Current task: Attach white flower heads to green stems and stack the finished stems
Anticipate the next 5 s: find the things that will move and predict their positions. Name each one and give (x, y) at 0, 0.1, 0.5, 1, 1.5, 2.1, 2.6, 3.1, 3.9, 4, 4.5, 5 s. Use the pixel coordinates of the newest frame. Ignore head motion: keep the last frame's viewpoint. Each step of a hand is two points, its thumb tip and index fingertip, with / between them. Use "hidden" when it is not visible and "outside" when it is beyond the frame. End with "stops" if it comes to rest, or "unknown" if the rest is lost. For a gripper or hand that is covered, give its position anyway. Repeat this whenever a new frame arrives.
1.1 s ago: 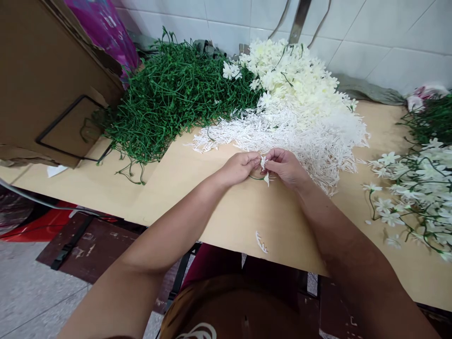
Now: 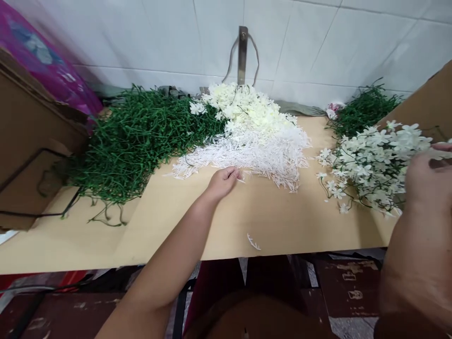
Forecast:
thin green forked stem: hidden hidden hidden hidden (232, 154) (220, 171) (193, 175) (232, 191) stops
left hand: (239, 172)/(240, 179) (239, 171)/(240, 180) (237, 173)/(241, 180) (239, 177)/(239, 177) (234, 163)/(235, 158) (223, 155)/(221, 150) (218, 154)/(214, 155) (237, 169)/(233, 177) (232, 167)/(232, 170) (232, 167)/(232, 169) stops

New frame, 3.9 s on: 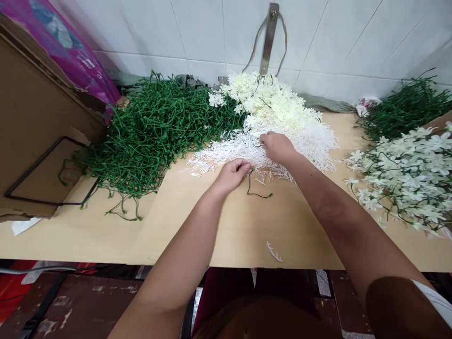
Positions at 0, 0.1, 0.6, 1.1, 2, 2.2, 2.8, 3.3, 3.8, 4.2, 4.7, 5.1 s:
white flower head: hidden hidden (271, 139) (272, 140) (251, 163) (249, 162) (248, 159) (248, 162) (244, 164) (243, 164) (244, 166) (260, 155)
left hand: (251, 166)/(251, 169) (252, 166)/(251, 168) (251, 166)/(252, 167) (254, 163)/(255, 167) (253, 160)/(246, 160) (252, 159)/(245, 159) (249, 159)/(244, 162) (251, 164)/(246, 161) stops
right hand: (267, 147)/(261, 147) (269, 145)/(265, 147) (271, 144)/(265, 138) (272, 143)/(270, 142) (255, 163)/(256, 164) (255, 158)/(261, 159) (258, 161)/(257, 161) (251, 164)/(253, 163) (245, 164)/(249, 167) (245, 165)/(246, 167) (246, 167)/(245, 171) (258, 154)/(263, 156)

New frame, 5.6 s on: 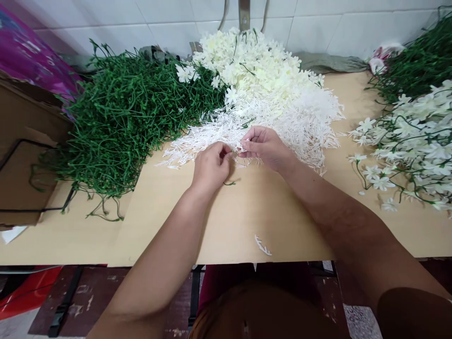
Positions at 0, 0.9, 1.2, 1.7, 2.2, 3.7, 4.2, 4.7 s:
thin green forked stem: (226, 182) (216, 182) (217, 183) (217, 183) (212, 184) (211, 188) (216, 187) (209, 188)
white flower head: (240, 147) (237, 149) (234, 153) (235, 155) (231, 159) stops
left hand: (232, 156)/(231, 155) (238, 150)/(231, 155) (238, 154)/(231, 159) (234, 157)/(230, 160) (232, 160)/(228, 162) (235, 152)/(222, 167) (232, 154)/(224, 167) (236, 152)/(227, 166)
right hand: (236, 145)/(246, 142) (235, 146)/(242, 145) (227, 155)/(239, 152) (234, 153)/(237, 154) (234, 158)/(234, 158) (221, 162)/(232, 157) stops

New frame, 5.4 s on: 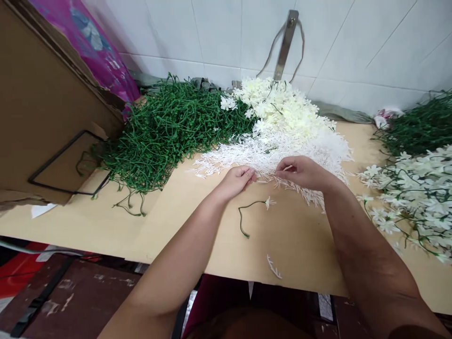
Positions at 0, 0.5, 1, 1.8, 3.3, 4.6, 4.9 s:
white flower head: hidden hidden (267, 143) (265, 164) (258, 169) stops
left hand: (260, 168)/(255, 181) (256, 166)/(252, 178) (255, 168)/(253, 171) (256, 165)/(249, 171) (258, 165)/(254, 170) (258, 167)/(251, 172) (256, 169)/(252, 174)
right hand: (274, 176)/(278, 179) (259, 132)/(255, 132) (267, 147)/(265, 141) (263, 166)/(265, 169) (258, 165)/(261, 165) (260, 168)/(264, 170) (257, 165)/(262, 166)

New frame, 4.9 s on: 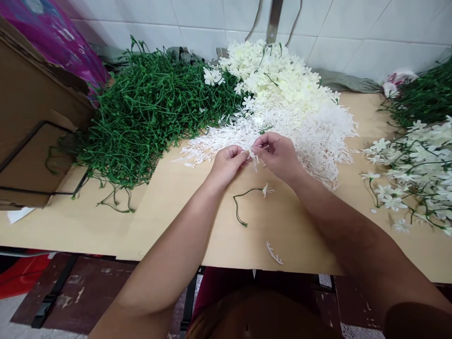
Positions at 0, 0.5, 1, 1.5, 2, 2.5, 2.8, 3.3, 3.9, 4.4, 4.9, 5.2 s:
thin green forked stem: (235, 197) (235, 197) (235, 197) (235, 197) (235, 197) (242, 194) (248, 196) (237, 178) (235, 176) (235, 176) (235, 177) (239, 179)
white flower head: (266, 189) (266, 189) (266, 189) (266, 189) (266, 189) (266, 189) (270, 193) (248, 192) (246, 185) (245, 185) (246, 187) (250, 188)
white flower head: (252, 154) (253, 155) (253, 153) (252, 156) (262, 146) (260, 144) (263, 145) (264, 147) (258, 151) (255, 153) (254, 154) (252, 155)
left hand: (251, 153)/(246, 159) (255, 151)/(251, 159) (255, 153)/(252, 160) (259, 155)/(253, 161) (257, 179)/(255, 177) (245, 221)/(252, 214) (249, 215)/(251, 221) (261, 151)/(250, 155) (258, 151)/(247, 156) (256, 153)/(246, 156) (254, 149)/(246, 156) (256, 150)/(245, 159)
right hand: (250, 148)/(256, 149) (254, 147)/(256, 152) (254, 146)/(258, 151) (251, 150)/(255, 154) (257, 143)/(263, 143) (255, 144)/(259, 136) (256, 143)/(263, 139) (264, 142)/(266, 139) (260, 147)/(261, 144) (255, 149)/(259, 146) (248, 156)/(257, 150) (247, 160)/(257, 154)

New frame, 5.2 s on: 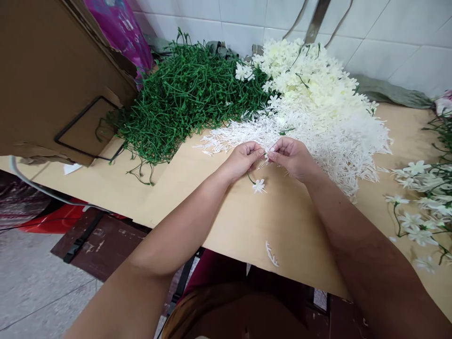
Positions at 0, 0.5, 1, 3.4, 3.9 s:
left hand: (272, 150)/(259, 156) (273, 153)/(259, 159) (268, 154)/(258, 158) (264, 141)/(262, 154) (253, 131)/(253, 145)
right hand: (261, 157)/(273, 154) (262, 162)/(271, 157) (258, 162)/(270, 158) (400, 183)/(399, 184) (264, 162)/(261, 166)

